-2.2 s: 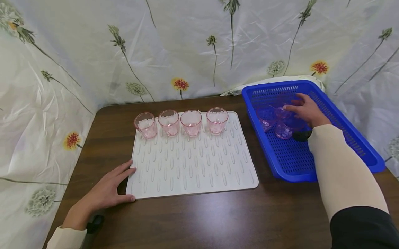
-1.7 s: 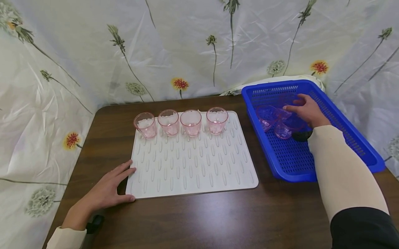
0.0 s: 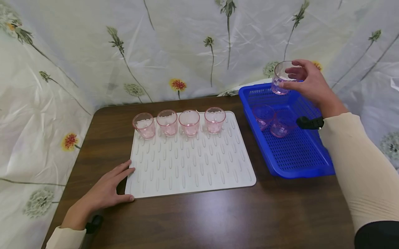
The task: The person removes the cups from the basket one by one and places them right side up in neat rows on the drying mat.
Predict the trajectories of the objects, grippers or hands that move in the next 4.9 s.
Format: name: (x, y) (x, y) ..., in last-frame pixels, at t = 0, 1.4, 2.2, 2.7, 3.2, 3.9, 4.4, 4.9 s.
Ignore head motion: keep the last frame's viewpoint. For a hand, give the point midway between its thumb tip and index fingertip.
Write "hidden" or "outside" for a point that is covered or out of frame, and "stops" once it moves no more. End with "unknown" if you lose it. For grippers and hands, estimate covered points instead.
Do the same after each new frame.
pink translucent cup: (284, 78) (230, 100) (186, 129) (164, 142) (147, 149) (144, 149) stops
right hand: (290, 73) (233, 100) (192, 129) (172, 141) (156, 147) (154, 148) (152, 146) (151, 146)

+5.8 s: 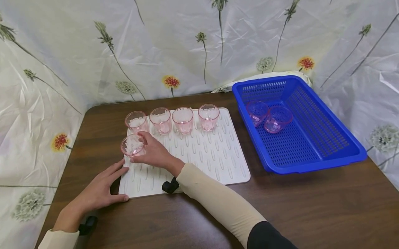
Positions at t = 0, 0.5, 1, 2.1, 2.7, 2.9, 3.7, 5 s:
right hand: (145, 145) (158, 139) (169, 138) (210, 114) (268, 104) (276, 103) (280, 112) (283, 114)

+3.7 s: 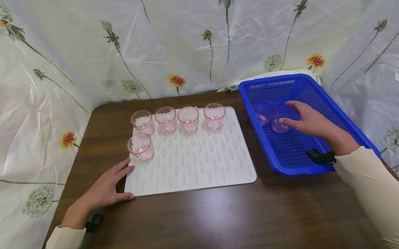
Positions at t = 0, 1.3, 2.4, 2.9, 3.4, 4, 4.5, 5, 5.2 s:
pink translucent cup: (284, 120) (284, 120) (283, 122) (280, 126) (280, 125) (280, 119) (281, 111) (280, 110) (270, 110)
right hand: (288, 112) (291, 113) (288, 118) (284, 123) (283, 123) (286, 115) (286, 107) (282, 104) (272, 106)

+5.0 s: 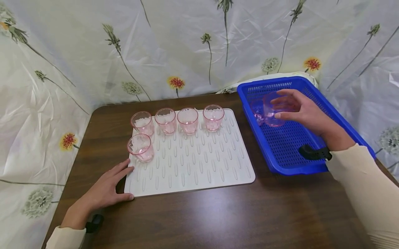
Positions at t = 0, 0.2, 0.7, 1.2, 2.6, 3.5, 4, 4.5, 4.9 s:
pink translucent cup: (277, 110) (267, 110) (230, 116) (203, 129) (166, 147) stops
right hand: (280, 105) (269, 107) (234, 114) (209, 127) (174, 145) stops

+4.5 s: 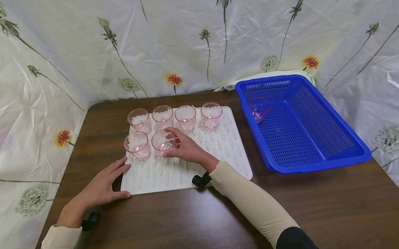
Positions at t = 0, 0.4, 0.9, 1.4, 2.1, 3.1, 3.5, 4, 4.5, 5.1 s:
right hand: (173, 141) (173, 141) (180, 141) (195, 146) (226, 134) (275, 91) (272, 98) (265, 103) (263, 108) (263, 108)

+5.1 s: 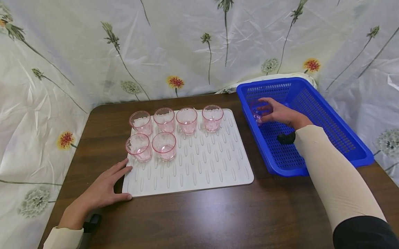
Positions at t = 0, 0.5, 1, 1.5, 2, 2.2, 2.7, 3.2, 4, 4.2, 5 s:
pink translucent cup: (261, 113) (261, 109) (263, 104) (259, 99) (250, 106) (244, 111) (227, 121) (219, 125) (206, 136) (201, 138) (192, 143)
right hand: (264, 110) (264, 107) (266, 99) (265, 97) (254, 104) (248, 108) (231, 120) (224, 125) (211, 134) (207, 136) (198, 140)

